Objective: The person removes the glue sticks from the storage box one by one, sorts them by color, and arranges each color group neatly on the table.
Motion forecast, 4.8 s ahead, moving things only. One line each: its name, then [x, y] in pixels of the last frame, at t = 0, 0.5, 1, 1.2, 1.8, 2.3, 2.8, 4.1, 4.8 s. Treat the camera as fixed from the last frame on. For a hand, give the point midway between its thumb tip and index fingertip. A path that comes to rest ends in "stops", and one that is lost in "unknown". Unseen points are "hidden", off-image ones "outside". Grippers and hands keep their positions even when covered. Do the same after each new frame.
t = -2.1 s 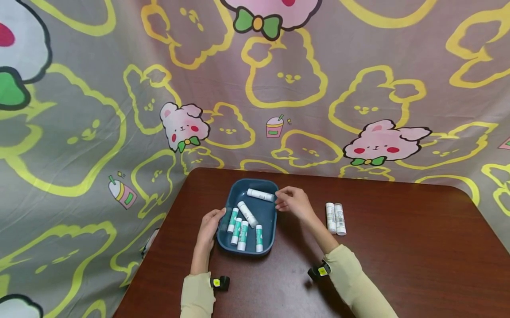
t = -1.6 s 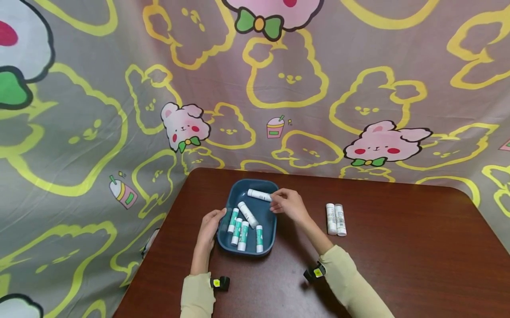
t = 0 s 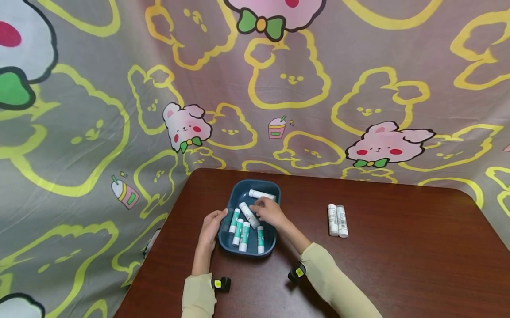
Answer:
white glue stick: [249, 216] [249, 216] [248, 215] [247, 215] [248, 214] [252, 209] [260, 204] [289, 195] [302, 194]
right hand: [252, 206] [249, 206] [249, 210] [248, 213] [247, 214] [251, 209] [259, 204] [288, 195] [300, 192]

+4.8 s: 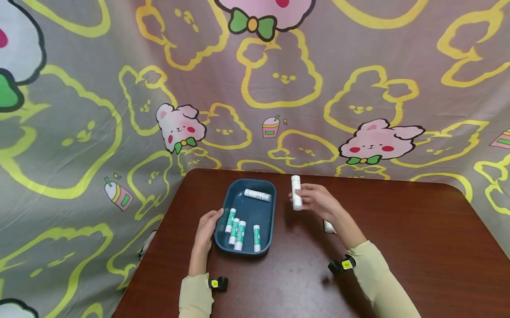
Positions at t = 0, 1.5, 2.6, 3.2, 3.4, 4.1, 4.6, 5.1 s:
white glue stick: [296, 193] [326, 194] [344, 197] [350, 201] [351, 204] [356, 211] [358, 215] [358, 218]
right hand: [295, 190] [328, 193] [345, 195] [350, 198] [351, 200] [355, 206] [359, 211] [361, 214]

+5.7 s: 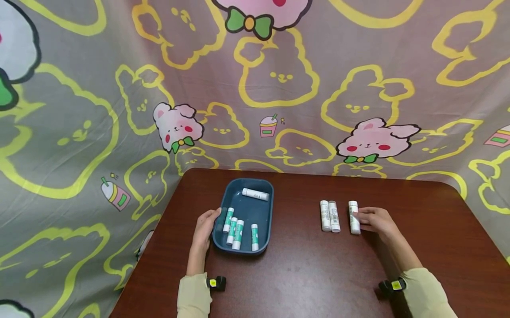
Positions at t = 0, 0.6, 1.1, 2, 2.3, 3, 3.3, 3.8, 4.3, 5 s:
right hand: [356, 214] [355, 215] [356, 215] [359, 206] [355, 203] [345, 199] [341, 198] [335, 196] [329, 195] [320, 194]

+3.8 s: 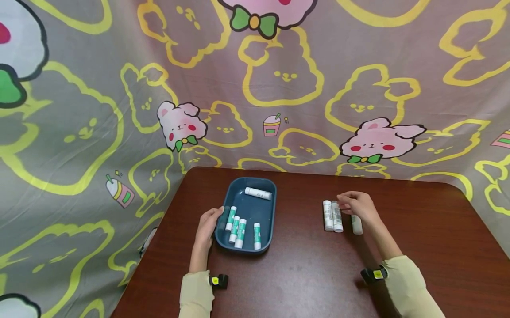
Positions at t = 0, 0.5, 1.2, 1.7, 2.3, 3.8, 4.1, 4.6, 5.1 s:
right hand: [338, 196] [332, 195] [323, 193] [317, 195] [311, 194] [296, 189] [292, 189] [285, 189] [279, 189]

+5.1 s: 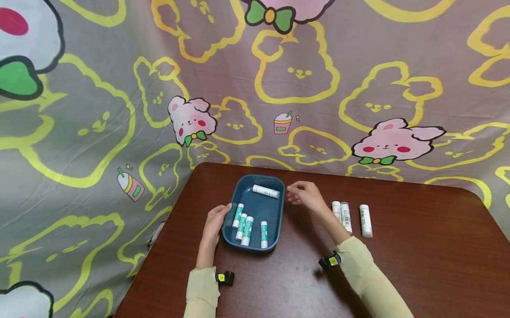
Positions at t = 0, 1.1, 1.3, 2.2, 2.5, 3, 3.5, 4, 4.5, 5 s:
white glue stick: [266, 191] [266, 191] [265, 191] [256, 214] [256, 214] [256, 216] [255, 217] [256, 217] [257, 212] [263, 209]
right hand: [288, 189] [269, 185] [265, 184] [258, 186] [252, 198] [250, 207] [249, 215] [248, 215] [251, 209] [258, 204]

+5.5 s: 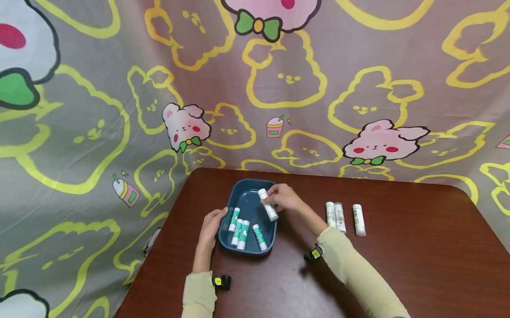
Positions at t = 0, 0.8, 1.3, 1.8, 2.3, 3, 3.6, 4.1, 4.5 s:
white glue stick: [269, 205] [296, 200] [312, 200] [329, 200] [349, 206] [368, 212] [376, 217] [378, 221] [377, 221]
right hand: [264, 200] [293, 193] [309, 194] [328, 193] [347, 198] [369, 205] [376, 211] [380, 215] [380, 214]

